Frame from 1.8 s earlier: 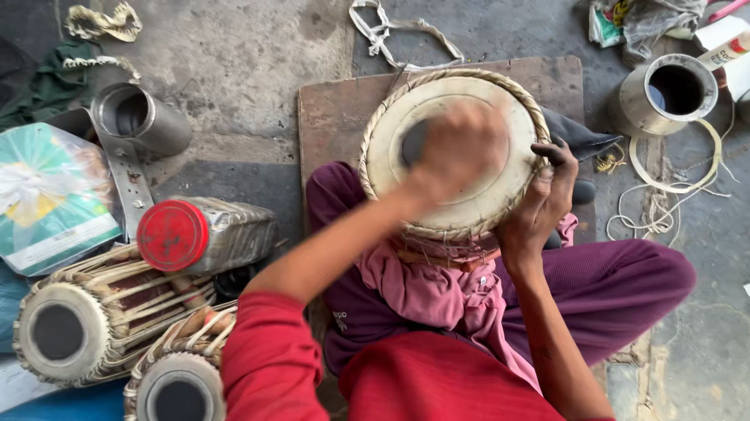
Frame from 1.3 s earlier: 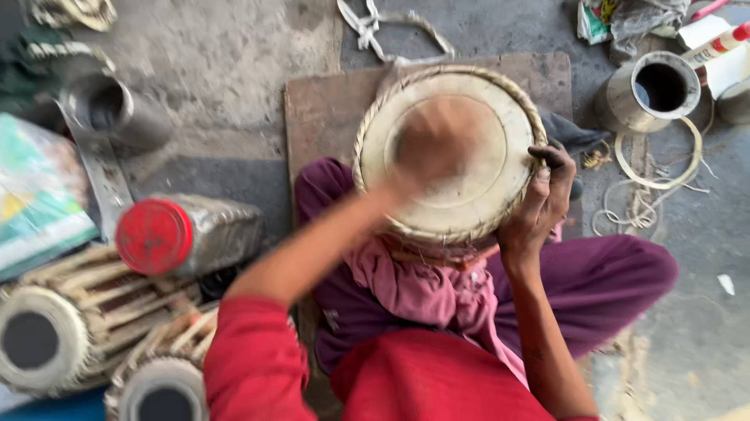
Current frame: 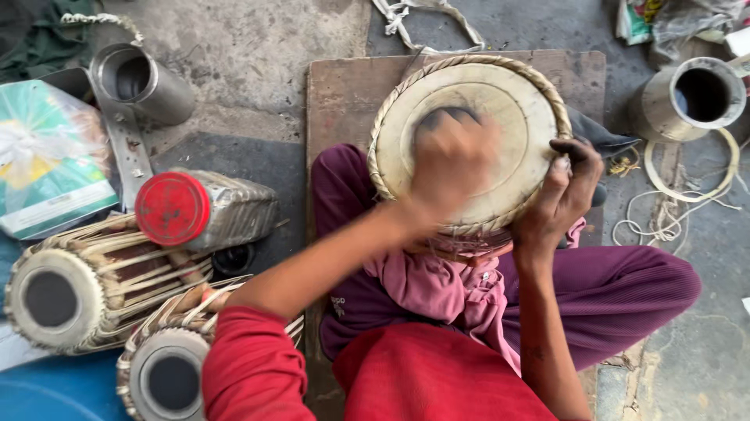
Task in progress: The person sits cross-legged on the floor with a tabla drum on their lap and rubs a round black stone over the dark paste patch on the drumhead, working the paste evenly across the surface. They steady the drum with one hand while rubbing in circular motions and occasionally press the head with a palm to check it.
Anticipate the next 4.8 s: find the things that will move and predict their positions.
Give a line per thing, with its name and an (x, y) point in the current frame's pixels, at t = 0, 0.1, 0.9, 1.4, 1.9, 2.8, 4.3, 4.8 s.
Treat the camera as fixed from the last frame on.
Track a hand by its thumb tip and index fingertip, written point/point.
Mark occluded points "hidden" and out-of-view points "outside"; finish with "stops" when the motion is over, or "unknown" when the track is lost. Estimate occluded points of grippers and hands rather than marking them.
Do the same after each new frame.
tabla drum with cream head and braided rim: (468, 149) (474, 148) (462, 142) (455, 136) (461, 145) (458, 148) (469, 150) (462, 141)
left hand: (471, 124)/(458, 127) (456, 107)/(444, 109) (473, 52)/(474, 61) (493, 89)/(488, 88) (455, 66)/(444, 68) (461, 110)/(449, 121) (462, 79)/(459, 62) (470, 35)/(463, 22)
right hand: (568, 168)/(563, 151) (565, 164)/(559, 147) (561, 155)/(564, 138) (558, 155)/(558, 140) (552, 160)/(556, 144) (563, 182)/(565, 166) (566, 182)/(568, 168) (564, 170)/(567, 157)

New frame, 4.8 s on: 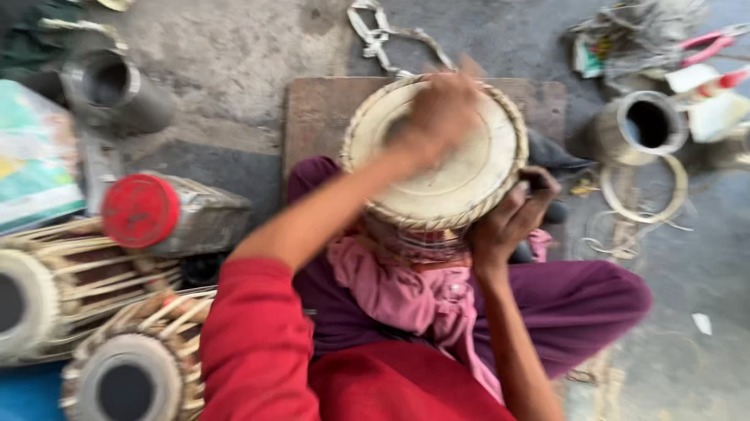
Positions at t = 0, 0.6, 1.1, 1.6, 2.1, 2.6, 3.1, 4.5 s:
tabla drum with cream head and braided rim: (432, 158) (437, 160) (430, 147) (425, 157) (422, 157) (426, 155) (416, 155) (466, 207)
left hand: (442, 62)/(436, 51) (440, 62)/(436, 69) (466, 93)/(458, 85) (408, 87)/(403, 96) (409, 93)/(406, 93) (401, 98)/(393, 98) (393, 111)/(389, 107) (481, 240)/(468, 237)
right hand: (524, 187)/(527, 176) (522, 183)/(523, 172) (520, 178)/(526, 165) (511, 177)/(514, 164) (511, 178)/(514, 164) (512, 180)/(513, 167) (510, 171)/(512, 155) (565, 244)/(565, 238)

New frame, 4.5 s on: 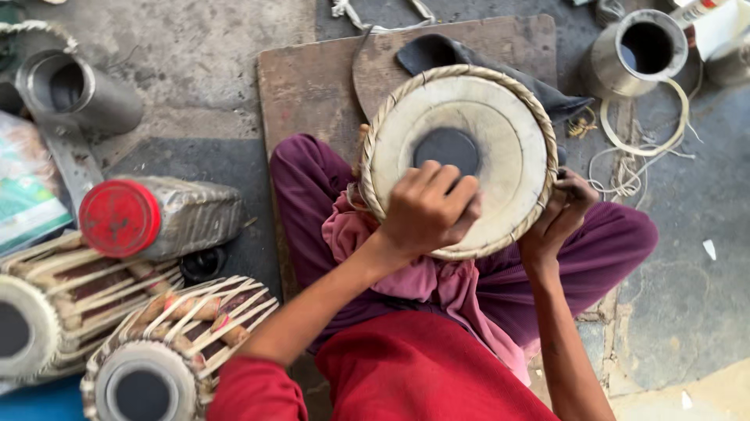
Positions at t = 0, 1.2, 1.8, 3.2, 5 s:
tabla drum with cream head and braided rim: (458, 161) (458, 155) (458, 158) (513, 146) (533, 141)
round black rubbing stone: hidden (504, 239) (480, 197) (575, 144) (540, 110)
left hand: (475, 194)/(462, 192) (501, 265)/(476, 219) (388, 199)/(366, 160) (490, 197)/(479, 156) (523, 174)/(500, 129)
right hand: (563, 186)/(563, 180) (574, 197)/(556, 188) (556, 146)/(504, 143) (595, 108)/(609, 86) (559, 25)/(574, 29)

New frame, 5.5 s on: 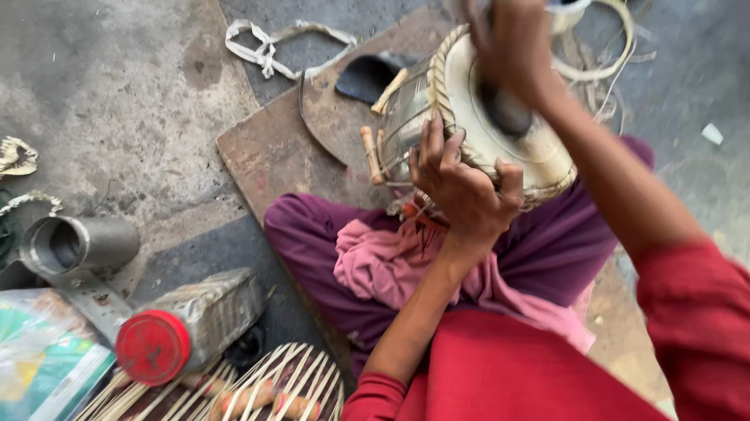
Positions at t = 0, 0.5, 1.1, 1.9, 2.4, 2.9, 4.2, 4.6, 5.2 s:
tabla drum with cream head and braided rim: (490, 117) (441, 138) (459, 153) (476, 145) (490, 136) (490, 129) (483, 141) (490, 129) (473, 133)
round black rubbing stone: (502, 63) (521, 43) (569, 117) (519, 126) (572, 85) (532, 127) hidden (506, 130) (541, 131)
left hand: (501, 155)/(461, 128) (418, 195)/(378, 178) (467, 262)/(442, 240) (437, 193)/(442, 189) (477, 172)/(480, 163) (483, 164)/(468, 143) (454, 187)/(439, 170) (470, 181)/(455, 156) (454, 174)/(444, 160)

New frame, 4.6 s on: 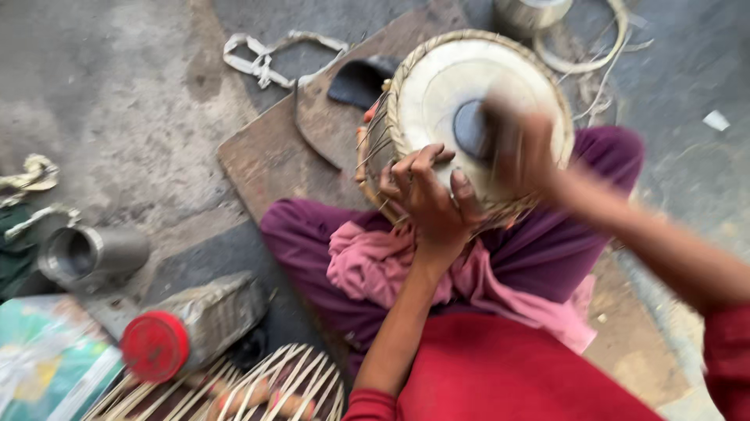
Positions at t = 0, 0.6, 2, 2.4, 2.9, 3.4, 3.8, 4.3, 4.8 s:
tabla drum with cream head and braided rim: (472, 126) (456, 131) (478, 128) (476, 124) (475, 119) (473, 119) (467, 113) (459, 114) (468, 123)
round black rubbing stone: (492, 126) (529, 127) hidden (478, 95) (479, 101) (485, 87) (478, 85) (471, 83) (498, 112)
left hand: (455, 178)/(439, 155) (438, 172)/(429, 159) (482, 173)/(485, 157) (488, 165)/(478, 149) (501, 155)/(491, 154) (497, 149)/(485, 145) (465, 153)/(457, 153) (466, 137)/(447, 135) (455, 173)/(446, 175)
right hand: (493, 89)/(494, 84) (562, 91)/(525, 95) (452, 26)/(470, 24) (455, 37)/(457, 26) (448, 41)/(447, 38) (454, 19)/(454, 21) (446, 38)/(448, 34) outside/(449, 10) (501, 67)/(506, 46)

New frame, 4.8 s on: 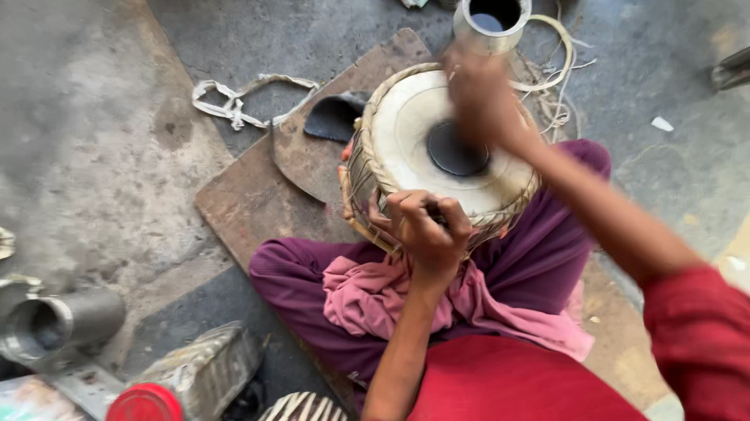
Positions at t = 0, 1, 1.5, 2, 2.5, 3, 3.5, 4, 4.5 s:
tabla drum with cream head and braided rim: (445, 152) (422, 186) stops
round black rubbing stone: (469, 134) (574, 199) (567, 213) stops
left hand: (438, 199)/(430, 203) (432, 244)/(431, 228) (463, 199)/(438, 145) (463, 236)/(419, 188) (444, 204)/(406, 162) (471, 210)/(433, 164) (489, 262)/(439, 213) (439, 234)/(391, 198) (491, 225)/(427, 181)
right hand: (465, 93)/(467, 74) (570, 177)/(568, 178) (597, 168)/(583, 173) (595, 165)/(580, 171) (597, 165)/(580, 172) (595, 167)/(579, 172) (594, 165)/(577, 172) (596, 166)/(580, 173) (601, 165)/(584, 173)

